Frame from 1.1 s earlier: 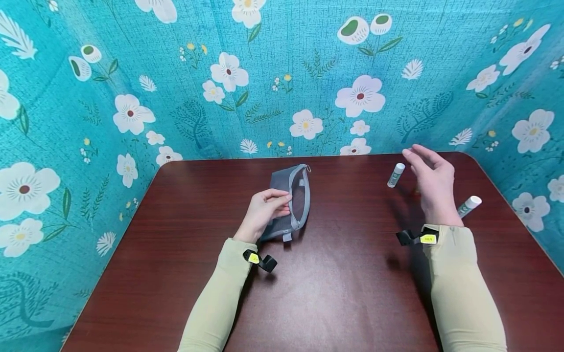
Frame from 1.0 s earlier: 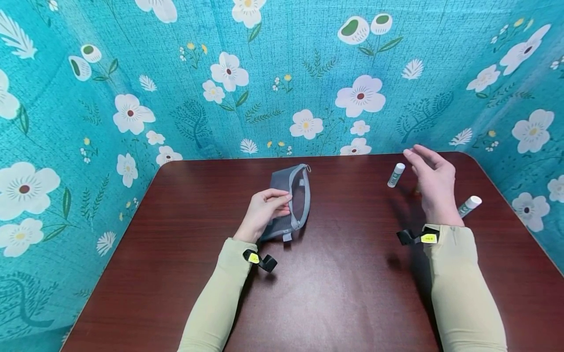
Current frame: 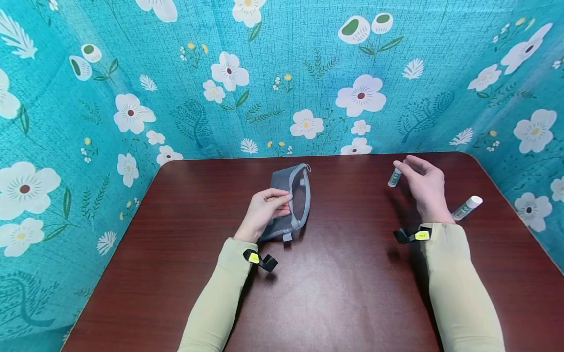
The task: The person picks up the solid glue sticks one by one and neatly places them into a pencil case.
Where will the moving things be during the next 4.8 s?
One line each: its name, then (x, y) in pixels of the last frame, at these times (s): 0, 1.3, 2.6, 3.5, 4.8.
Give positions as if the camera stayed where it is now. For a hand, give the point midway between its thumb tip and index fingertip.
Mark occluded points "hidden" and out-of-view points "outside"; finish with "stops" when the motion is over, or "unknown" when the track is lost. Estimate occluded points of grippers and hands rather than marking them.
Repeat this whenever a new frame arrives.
right hand: (408, 157) (398, 173) (395, 176) (395, 173) (392, 170)

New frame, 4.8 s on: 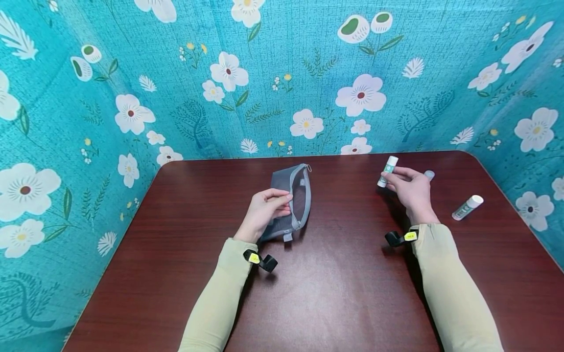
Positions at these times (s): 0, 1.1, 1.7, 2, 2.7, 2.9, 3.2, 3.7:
white and green glue stick: (388, 172) (384, 169) (383, 165) (381, 164) (376, 162) (373, 161) (367, 162) (350, 167)
right hand: (393, 170) (390, 168) (389, 164) (387, 163) (381, 160) (379, 160) (372, 161) (357, 166)

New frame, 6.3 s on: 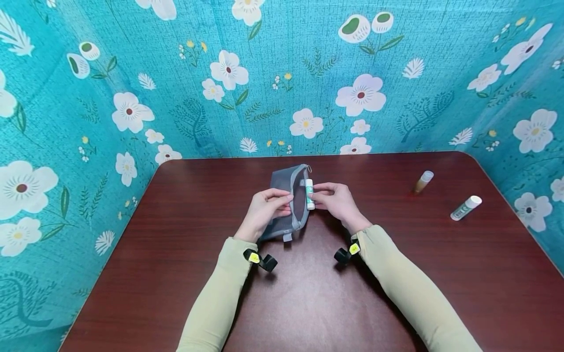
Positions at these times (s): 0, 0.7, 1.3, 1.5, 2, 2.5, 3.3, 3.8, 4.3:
right hand: (315, 191) (315, 188) (325, 184) (332, 183) (350, 178) (367, 177) (396, 177) (424, 169) (450, 164)

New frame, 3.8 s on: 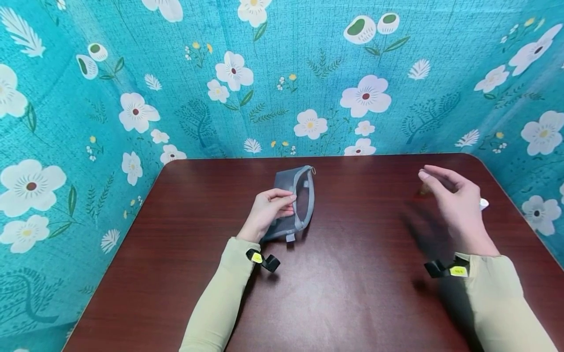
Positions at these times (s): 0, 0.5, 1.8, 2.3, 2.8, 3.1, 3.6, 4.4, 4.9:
white and green glue stick: (483, 204) (483, 204) (483, 204) (483, 204) (468, 210) (467, 209) (469, 208) (459, 198) (453, 192)
right hand: (429, 171) (456, 165) (492, 179) (485, 195) (474, 209) (477, 212) (476, 213) (470, 201) (462, 196)

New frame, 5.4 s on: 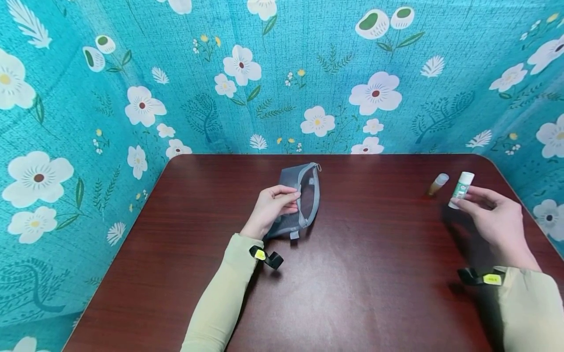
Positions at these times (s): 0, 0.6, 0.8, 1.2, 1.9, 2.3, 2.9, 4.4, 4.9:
white and green glue stick: (461, 190) (447, 182) (442, 179) (433, 177) (415, 174) (404, 175) (391, 176) (357, 184) (350, 185)
right hand: (464, 193) (451, 185) (447, 183) (438, 181) (421, 177) (410, 178) (397, 179) (362, 187) (355, 187)

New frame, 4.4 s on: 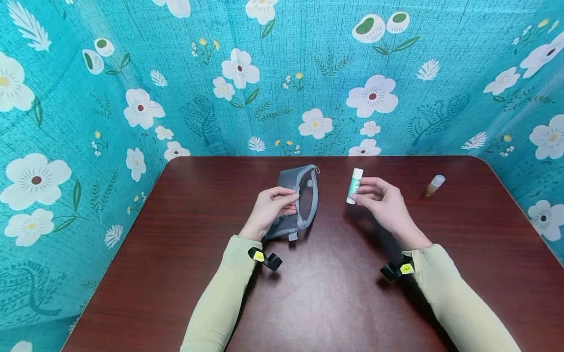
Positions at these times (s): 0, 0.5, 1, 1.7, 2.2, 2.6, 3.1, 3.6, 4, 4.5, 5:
white and green glue stick: (354, 186) (347, 186) (340, 186) (330, 188) (324, 193) (320, 193) (316, 195) (312, 198) (302, 200) stops
right hand: (360, 188) (353, 189) (346, 188) (337, 190) (330, 194) (326, 194) (322, 195) (319, 197) (319, 197) (323, 194) (331, 191)

